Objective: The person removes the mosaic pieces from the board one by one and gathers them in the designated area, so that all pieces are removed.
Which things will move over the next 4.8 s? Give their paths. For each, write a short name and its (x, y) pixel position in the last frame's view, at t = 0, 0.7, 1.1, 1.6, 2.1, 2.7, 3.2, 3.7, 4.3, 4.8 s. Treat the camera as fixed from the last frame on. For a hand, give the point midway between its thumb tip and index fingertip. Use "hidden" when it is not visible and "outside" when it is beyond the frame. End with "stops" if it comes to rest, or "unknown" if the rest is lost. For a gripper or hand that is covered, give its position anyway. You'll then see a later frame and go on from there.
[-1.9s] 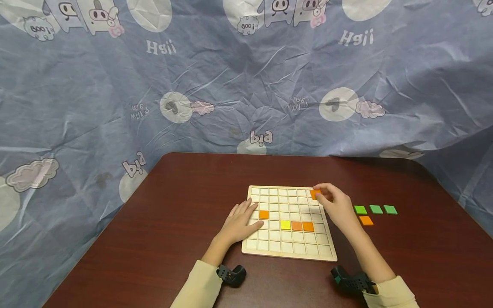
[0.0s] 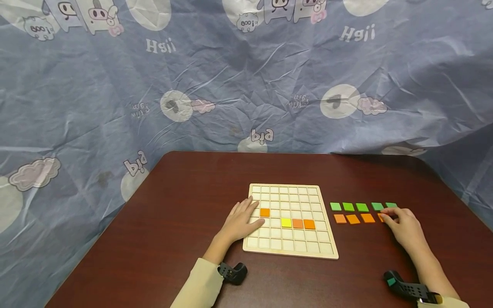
right hand: (388, 214) (398, 206) (389, 201) (357, 202) (320, 218) (280, 210) (273, 208) (272, 211) stops

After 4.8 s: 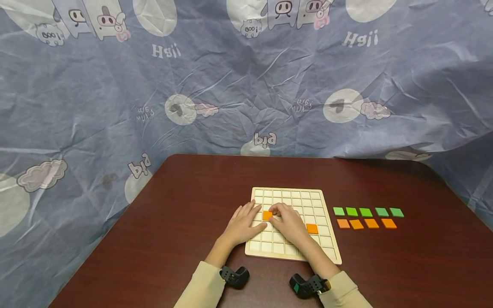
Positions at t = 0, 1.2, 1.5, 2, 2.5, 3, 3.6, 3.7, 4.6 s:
orange square tile: (267, 216) (274, 215) (287, 211) (321, 204) (368, 210) (406, 218) (403, 224) (403, 224) hidden
right hand: (274, 215) (279, 211) (292, 207) (325, 202) (373, 205) (410, 215) (410, 221) (411, 220) (398, 208)

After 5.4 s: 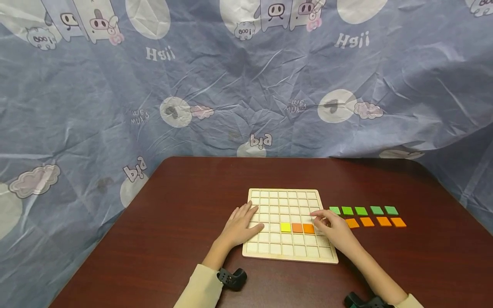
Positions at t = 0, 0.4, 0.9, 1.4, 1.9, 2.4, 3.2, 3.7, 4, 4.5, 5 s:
orange square tile: (308, 228) (308, 228) (308, 228) (309, 228) (335, 229) (345, 236) stops
right hand: (317, 218) (313, 225) (313, 227) (315, 226) (337, 227) (346, 235) (346, 232) (336, 218) (322, 217) (308, 227) (308, 227)

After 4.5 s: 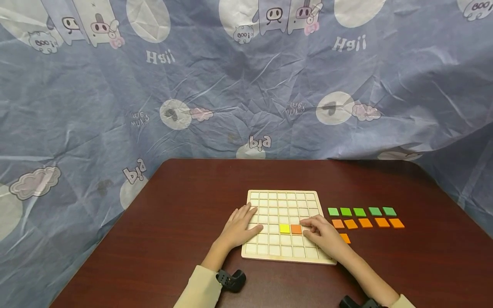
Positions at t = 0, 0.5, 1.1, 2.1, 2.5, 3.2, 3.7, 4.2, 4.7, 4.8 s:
orange square tile: (345, 238) (345, 238) (345, 238) (345, 238) (345, 238) (345, 238) (352, 242) (356, 243) stops
light orange square tile: (296, 229) (296, 229) (296, 229) (296, 233) (309, 230) (336, 231) (347, 233) (350, 237) stops
right hand: (307, 228) (306, 228) (306, 230) (303, 231) (313, 228) (339, 229) (350, 231) (353, 234) stops

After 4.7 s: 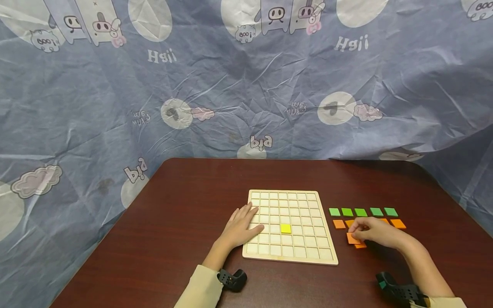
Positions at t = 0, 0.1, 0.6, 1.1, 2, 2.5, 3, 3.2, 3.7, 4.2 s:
right hand: (356, 236) (354, 236) (348, 236) (354, 238) (355, 229) (335, 225) (316, 222) (308, 222) (293, 228) (294, 229)

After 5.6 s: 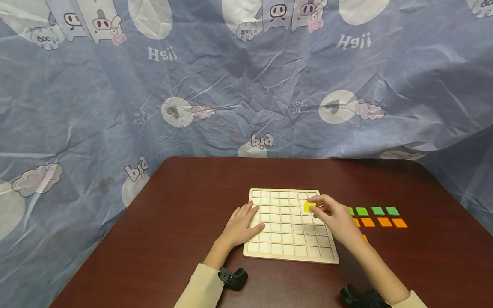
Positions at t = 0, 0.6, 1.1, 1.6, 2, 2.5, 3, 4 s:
yellow square tile: (310, 207) (368, 225) (379, 237) stops
right hand: (313, 206) (371, 221) (380, 236) (380, 236) (379, 236) (380, 235) (381, 233) (373, 205)

